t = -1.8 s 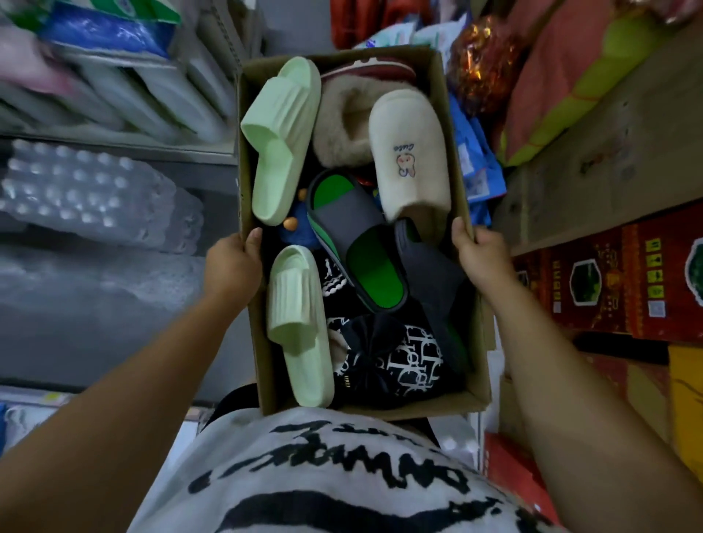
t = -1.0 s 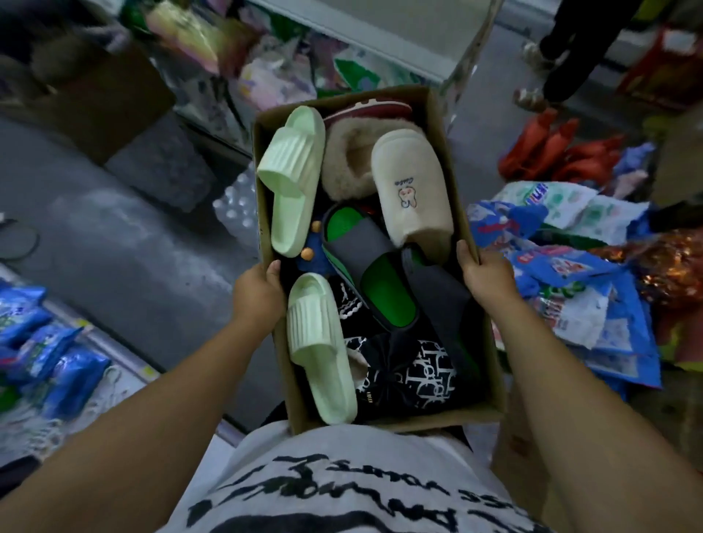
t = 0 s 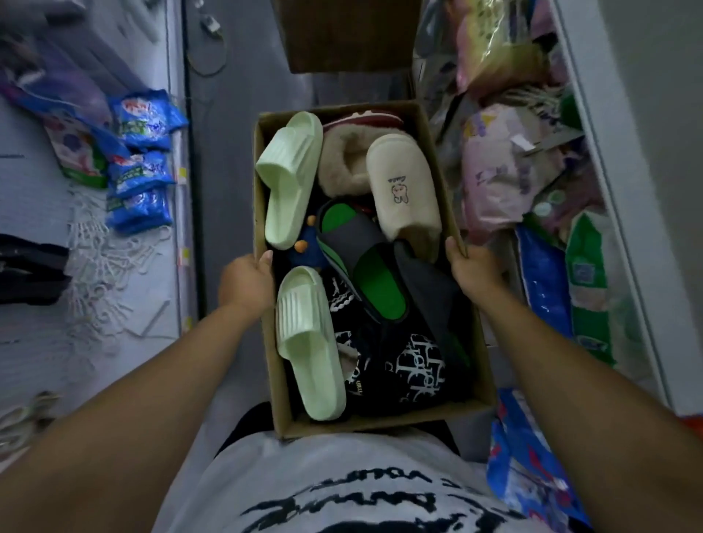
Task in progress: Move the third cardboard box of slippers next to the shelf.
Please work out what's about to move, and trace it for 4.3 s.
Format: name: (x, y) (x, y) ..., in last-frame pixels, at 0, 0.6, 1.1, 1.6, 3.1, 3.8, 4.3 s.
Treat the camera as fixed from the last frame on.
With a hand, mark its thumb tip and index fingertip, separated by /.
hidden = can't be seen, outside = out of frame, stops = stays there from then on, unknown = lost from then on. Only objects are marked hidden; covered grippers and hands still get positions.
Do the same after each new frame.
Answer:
cardboard box of assorted slippers: (368, 269) (375, 231) (373, 217) (377, 218) (443, 235) (443, 235) hidden
left hand: (266, 250)/(260, 280) (295, 216)/(292, 243) (309, 223)/(308, 241) (314, 230)/(302, 227) outside outside outside
right hand: (448, 237)/(449, 266) (446, 209)/(445, 229) (439, 215)/(442, 236) (430, 219)/(441, 225) (93, 171)/(128, 107) outside outside

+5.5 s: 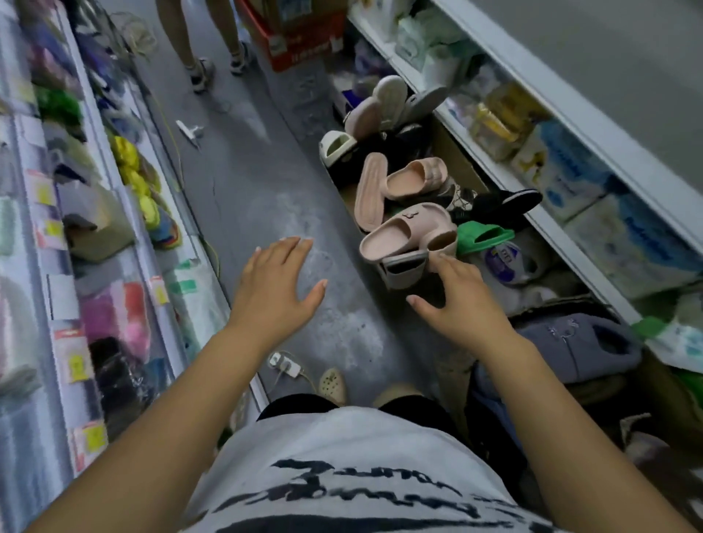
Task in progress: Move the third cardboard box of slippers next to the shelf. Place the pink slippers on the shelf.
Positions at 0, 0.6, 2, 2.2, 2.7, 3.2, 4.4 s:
pink slipper with bear charm: (404, 231) (404, 231) (396, 220) (400, 199) (407, 156) (391, 148) (401, 118)
left hand: (324, 278)/(307, 240) (371, 182)/(367, 161) (412, 193)/(408, 196) (409, 170)/(408, 172) (403, 116)/(401, 121) (398, 89)/(395, 100) (353, 89)/(350, 94)
right hand: (410, 297)/(431, 254) (430, 222)/(450, 211) (406, 226)/(428, 238) (405, 208)/(426, 221) (417, 126)/(418, 150) (405, 123)/(411, 136) (395, 98)/(404, 113)

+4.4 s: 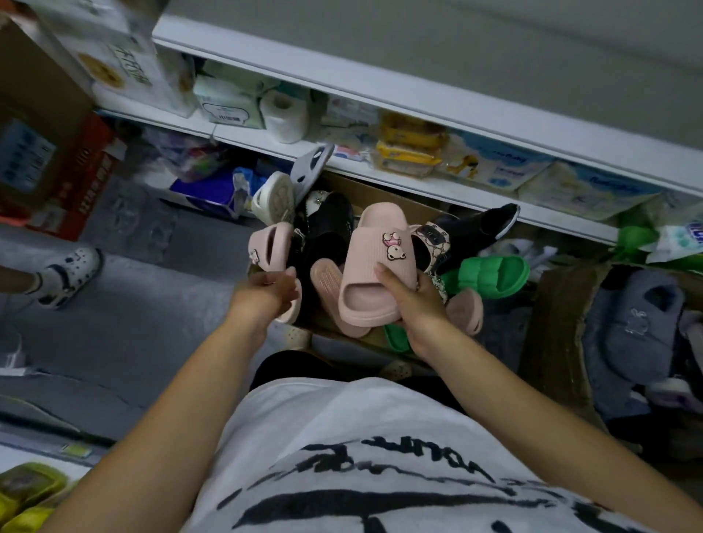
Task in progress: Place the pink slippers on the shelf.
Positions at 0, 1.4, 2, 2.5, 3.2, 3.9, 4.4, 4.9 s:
pink slipper with bear charm: (378, 264) (382, 225) outside hidden hidden hidden hidden hidden
pink slipper with bear charm: (270, 248) (288, 207) outside hidden hidden hidden hidden hidden
left hand: (293, 273)/(293, 281) (287, 259)/(284, 233) (44, 85)/(30, 35) unknown
right hand: (375, 266)/(386, 265) (384, 223)/(397, 217) outside unknown

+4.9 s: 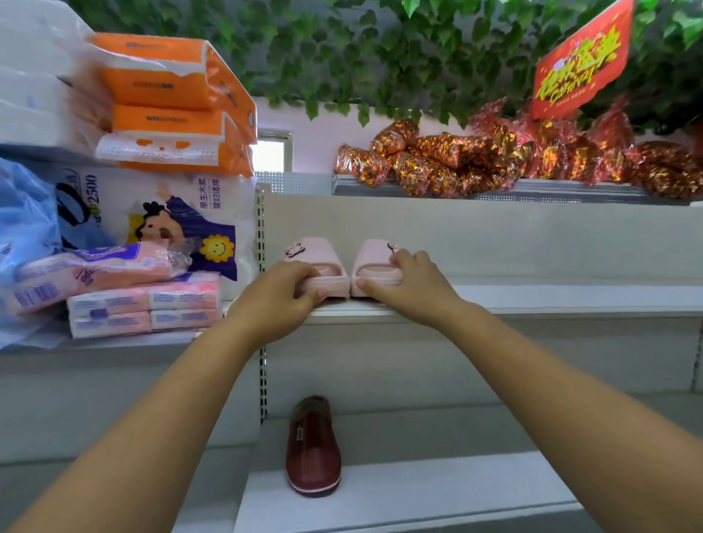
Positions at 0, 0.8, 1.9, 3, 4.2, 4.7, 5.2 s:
pink slipper with bear charm: (378, 268) (372, 268) (377, 291) hidden hidden hidden hidden
pink slipper with bear charm: (317, 268) (305, 266) (299, 291) hidden hidden hidden hidden
left hand: (324, 290)/(320, 283) (322, 288)/(307, 290) (372, 395)/(355, 349) outside outside outside outside
right hand: (359, 281)/(389, 258) (356, 287)/(385, 252) (398, 427)/(407, 334) outside outside outside outside

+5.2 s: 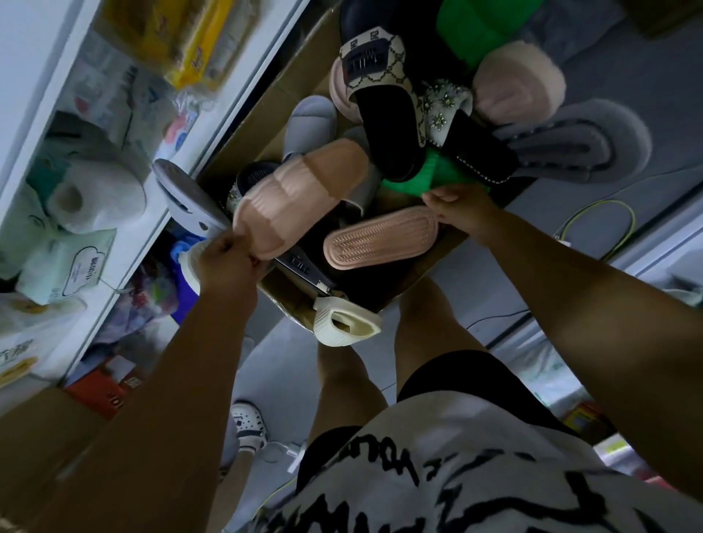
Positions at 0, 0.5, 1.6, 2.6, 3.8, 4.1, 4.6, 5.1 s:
peach-pink slipper with ruched straps: (299, 199) (303, 199) (265, 256) (281, 246) outside outside hidden hidden
peach-pink slipper with ruched straps: (381, 237) (378, 239) (361, 200) (380, 212) outside outside hidden hidden
left hand: (252, 239)/(255, 234) (288, 260)/(288, 246) (280, 309)/(281, 299) (304, 305)/(302, 294) outside outside unknown
right hand: (420, 196)/(426, 201) (394, 211)/(427, 210) (367, 252)/(377, 240) (379, 245)/(404, 199) outside/(282, 493) outside unknown

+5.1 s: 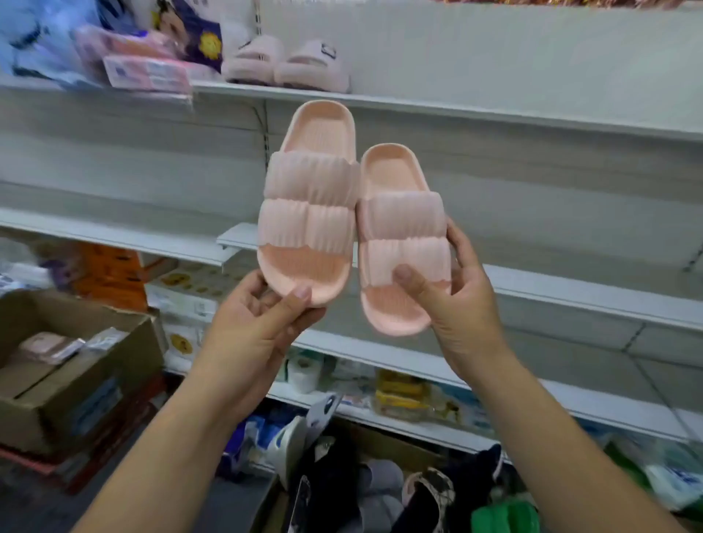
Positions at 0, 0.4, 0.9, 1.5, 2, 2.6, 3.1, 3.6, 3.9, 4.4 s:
peach-pink slipper with ruched straps: (309, 203) (340, 86) (379, 76) (378, 81) (383, 86) (376, 87) (377, 89) (377, 89) (377, 89) hidden
peach-pink slipper with ruched straps: (402, 238) (427, 127) (450, 81) (433, 79) (437, 87) (428, 90) (430, 93) (430, 93) (430, 93) hidden
left hand: (306, 292)/(300, 261) (328, 127)/(333, 132) (373, 78)/(368, 92) (373, 80)/(355, 73) (377, 88)/(356, 94) (377, 88)/(353, 96) (372, 93)/(359, 79) (365, 202)/(365, 174) (388, 299)/(391, 266) (432, 436)/(429, 402)
right hand: (398, 274)/(432, 221) (410, 113)/(444, 106) (418, 53)/(460, 80) (418, 94)/(447, 82) (418, 94)/(441, 87) (415, 95)/(434, 88) (416, 104)/(444, 84) (407, 231)/(440, 188) (432, 350)/(471, 309) (523, 516)/(550, 483)

